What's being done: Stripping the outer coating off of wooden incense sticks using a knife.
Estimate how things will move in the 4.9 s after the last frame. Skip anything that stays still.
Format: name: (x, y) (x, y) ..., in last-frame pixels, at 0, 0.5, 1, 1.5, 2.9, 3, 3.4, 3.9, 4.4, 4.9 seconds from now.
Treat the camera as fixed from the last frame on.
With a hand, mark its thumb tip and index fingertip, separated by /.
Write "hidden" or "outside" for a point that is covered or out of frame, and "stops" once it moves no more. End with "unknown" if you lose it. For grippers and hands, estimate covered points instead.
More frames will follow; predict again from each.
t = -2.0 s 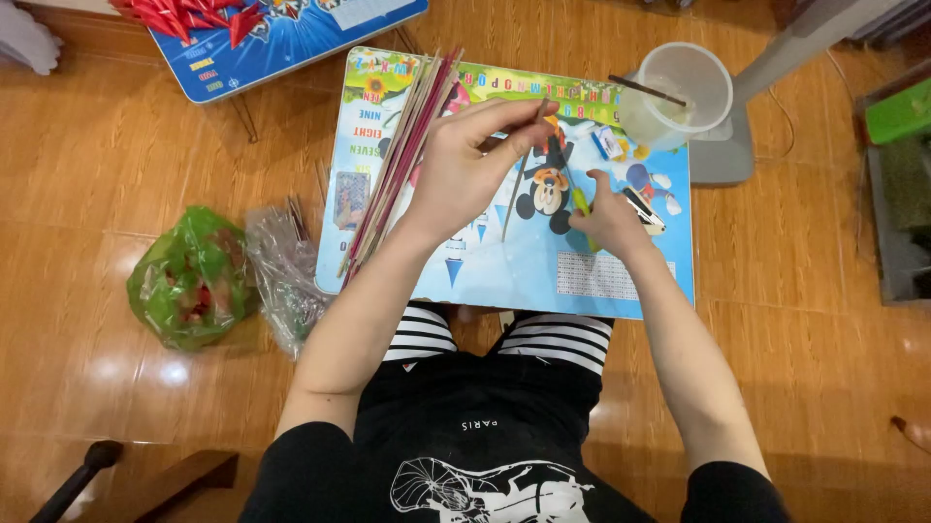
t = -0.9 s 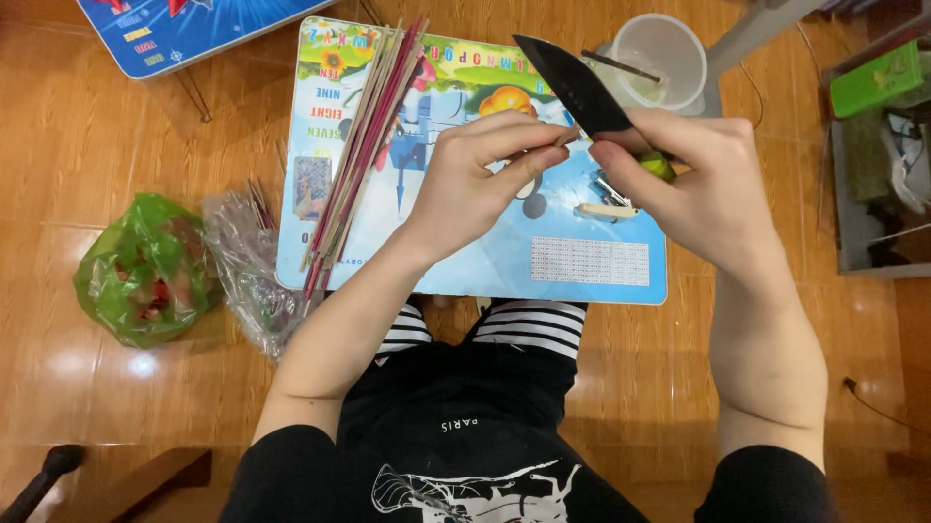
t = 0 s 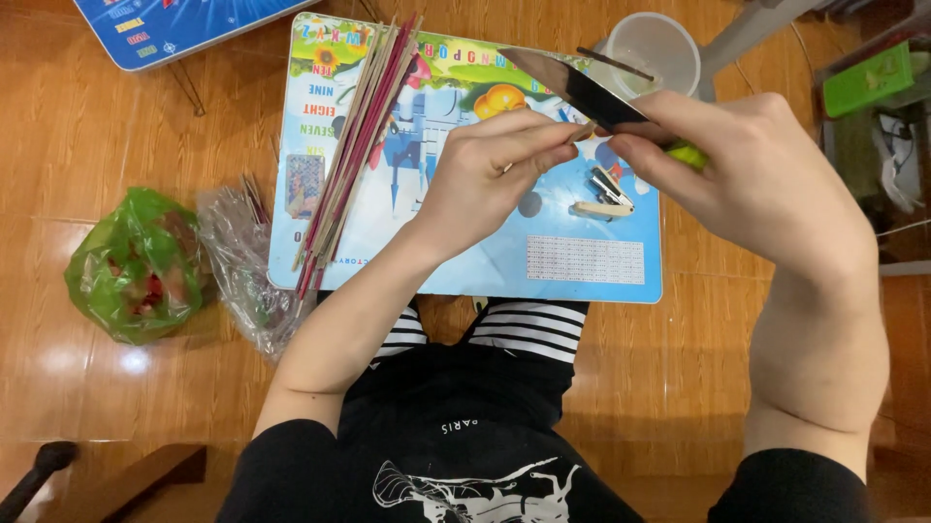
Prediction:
green-handled knife: (614, 112) (764, 217) (661, 264) (658, 260) (594, 98) (590, 96) (608, 82) (603, 79) stops
plain wooden incense stick: (579, 132) (215, 198) (264, 270) (269, 304) (557, 130) (567, 127) (570, 108) stops
Mickey Mouse folding table: (470, 164) (470, 164) (469, 165) (464, 164) (455, 176) stops
left hand: (569, 159)/(582, 125) (198, 115)/(221, 120) (259, 212)/(270, 215) (259, 222)/(269, 224) (554, 150)/(562, 129) (563, 147)/(571, 123) (567, 126)/(575, 98) stops
right hand: (623, 150)/(627, 125) (766, 212)/(733, 226) (666, 249)/(649, 267) (662, 248)/(646, 266) (594, 133)/(589, 107) (594, 132)/(589, 115) (613, 113)/(612, 114) (619, 111)/(620, 99) (621, 110)/(617, 94) (622, 116)/(614, 92)

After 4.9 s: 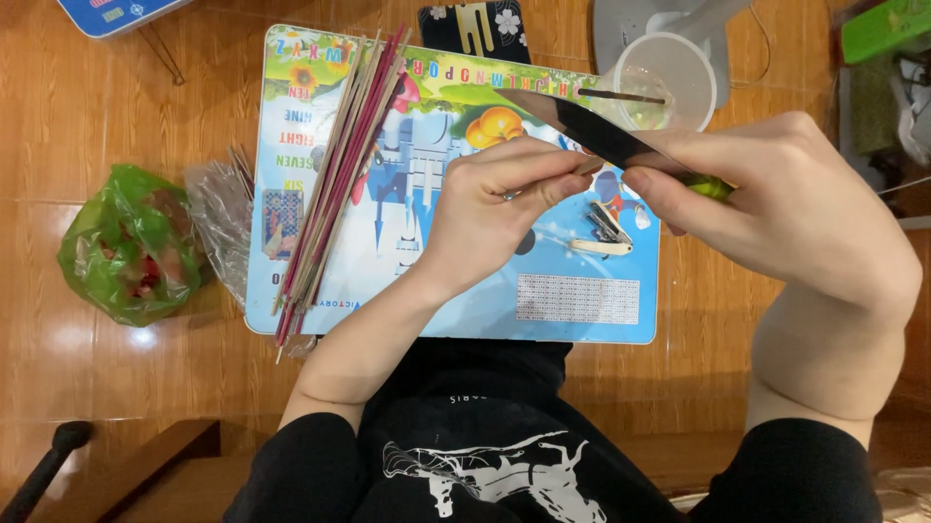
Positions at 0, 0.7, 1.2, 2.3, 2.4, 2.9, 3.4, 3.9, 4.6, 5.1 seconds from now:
green-handled knife: (617, 144) (616, 142) (615, 133) (623, 88) (623, 117) (615, 102) (639, 74) (646, 76) (638, 87) (600, 69)
plain wooden incense stick: (585, 167) (584, 169) (585, 156) (548, 153) (550, 171) (542, 163) (548, 151) (551, 156) (543, 147) (536, 124)
left hand: (582, 187)/(591, 157) (579, 189)/(591, 160) (578, 183)/(586, 146) (511, 202)/(521, 177) (514, 199)/(521, 174) (525, 203)/(521, 163) (514, 196)/(510, 178) (517, 193)/(513, 172) (511, 195)/(510, 182) (499, 190)/(510, 173)
right hand: (642, 190)/(634, 160) (643, 185)/(633, 152) (636, 171)/(644, 154) (633, 132)/(659, 117) (649, 166)/(661, 150) (636, 147)/(652, 143) (672, 132)/(665, 109) (675, 131)/(666, 105) (636, 156)/(639, 25) (611, 139)/(615, 28)

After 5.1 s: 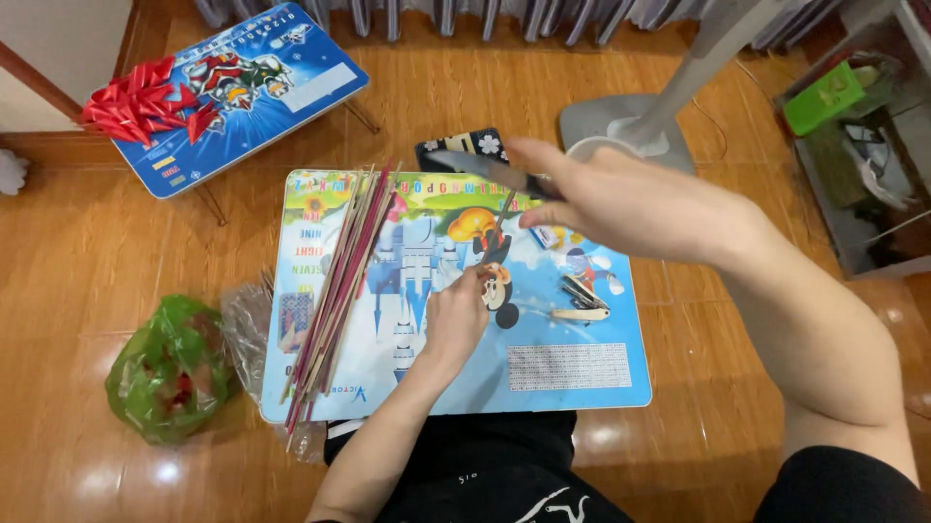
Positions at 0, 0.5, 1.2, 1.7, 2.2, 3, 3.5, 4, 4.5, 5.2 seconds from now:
green-handled knife: (516, 179) (497, 174) (507, 179) (507, 181) (498, 158) (508, 169) (521, 180) stops
left hand: (477, 282)/(484, 267) (471, 272)/(474, 256) (467, 272)/(470, 255) (462, 277)/(457, 259) (466, 270)/(472, 260) (462, 273)/(465, 259) (474, 274)/(465, 257) (468, 277)/(467, 268) (461, 283)/(466, 261) (468, 277)/(464, 259)
right hand: (533, 224)/(523, 152) (510, 224)/(497, 136) (518, 238)/(512, 145) (522, 239)/(511, 148) (506, 202)/(509, 132) (513, 217)/(516, 142) (535, 233)/(534, 160) (533, 232)/(531, 169) (536, 223)/(552, 192) (540, 218)/(560, 191)

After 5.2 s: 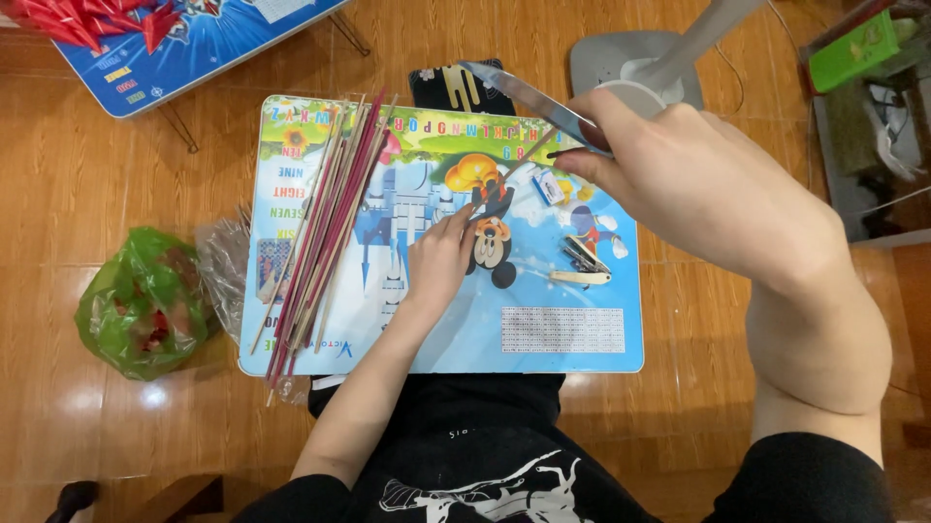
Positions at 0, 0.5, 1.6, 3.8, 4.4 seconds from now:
green-handled knife: (553, 115) (553, 120) (606, 131) hidden (588, 251)
plain wooden incense stick: (506, 176) (506, 180) (560, 177) hidden (531, 270)
left hand: (472, 225)/(469, 205) (476, 225)/(463, 198) (537, 203)/(539, 179) (515, 279)/(518, 245) (479, 296)/(484, 278)
right hand: (566, 165)/(592, 134) (565, 171)/(589, 135) (614, 178)/(624, 141) unknown

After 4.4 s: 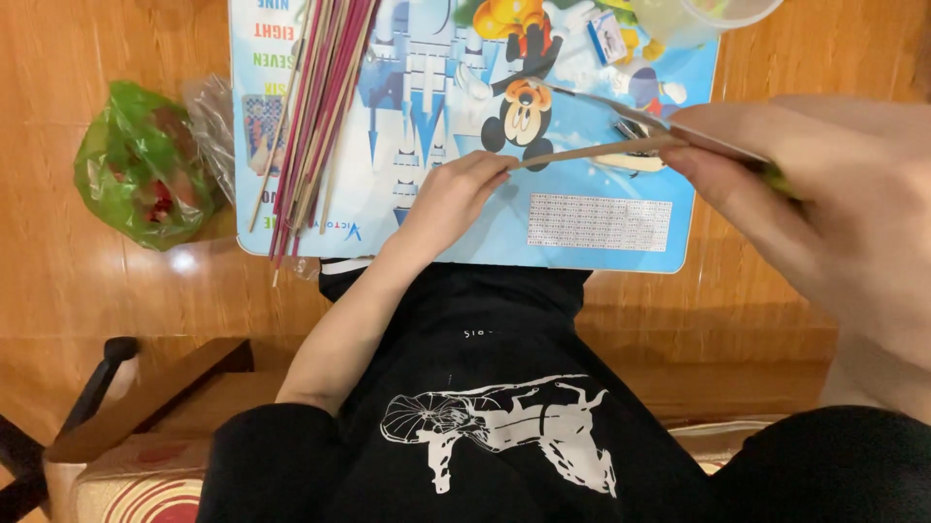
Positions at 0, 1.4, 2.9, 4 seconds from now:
green-handled knife: (684, 135) outside (849, 128) hidden
plain wooden incense stick: (582, 153) (747, 169) (699, 154) (419, 54)
left hand: (507, 179)/(515, 156) (608, 179)/(637, 165) (573, 176)/(601, 162) (544, 134)/(507, 90)
right hand: (684, 148)/(688, 115) (908, 192)/outside (828, 204)/outside (534, 114)/outside

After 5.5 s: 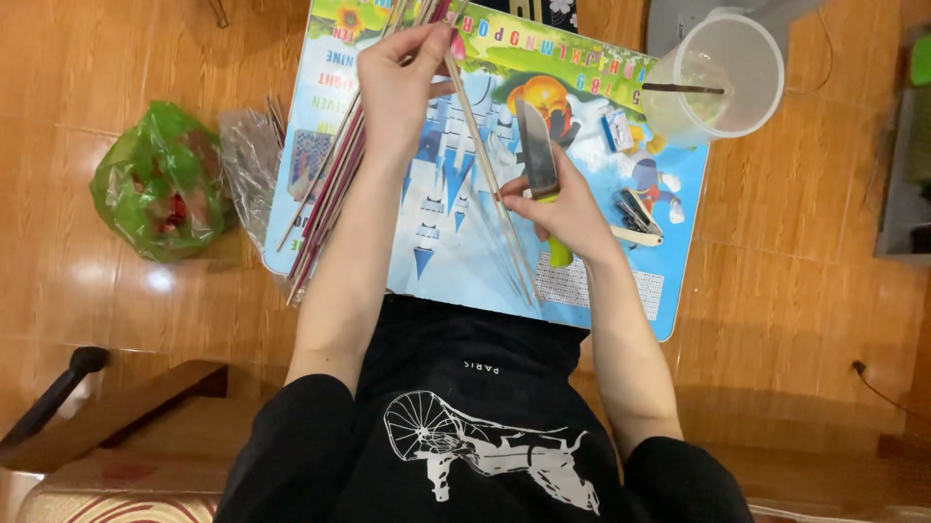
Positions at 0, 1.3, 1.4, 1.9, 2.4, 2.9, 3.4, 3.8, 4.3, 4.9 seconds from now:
green-handled knife: (544, 183) (580, 166) (594, 162) (607, 182) (549, 210) (560, 204) (659, 83) (643, 77) (609, 89) (775, 117)
plain wooden incense stick: (486, 167) (549, 125) (573, 129) (618, 121) (570, 249) stops
pink-coated incense stick: hidden hidden hidden hidden hidden (413, 119) (513, 109) (503, 121) (482, 126) (563, 91)
bundle of pink and plain incense sticks: (337, 182) (350, 101) (360, 111) (390, 148) (351, 137) stops
left hand: (438, 26)/(447, 24) (379, 136)/(360, 110) (385, 141)/(365, 112) (364, 145)/(352, 124) (356, 135)/(344, 111) (405, 109)/(403, 90) (471, 174)/(468, 158) (468, 179)/(465, 162) (464, 176)/(462, 163) (403, 175)/(408, 122)
right hand: (506, 201)/(527, 134) (564, 188)/(617, 131) (580, 185)/(635, 132) (588, 191)/(642, 142) (531, 212)/(566, 161) (535, 204)/(568, 153) (578, 74)/outside (553, 74)/outside (535, 96)/(606, 24) (858, 42)/(836, 34)

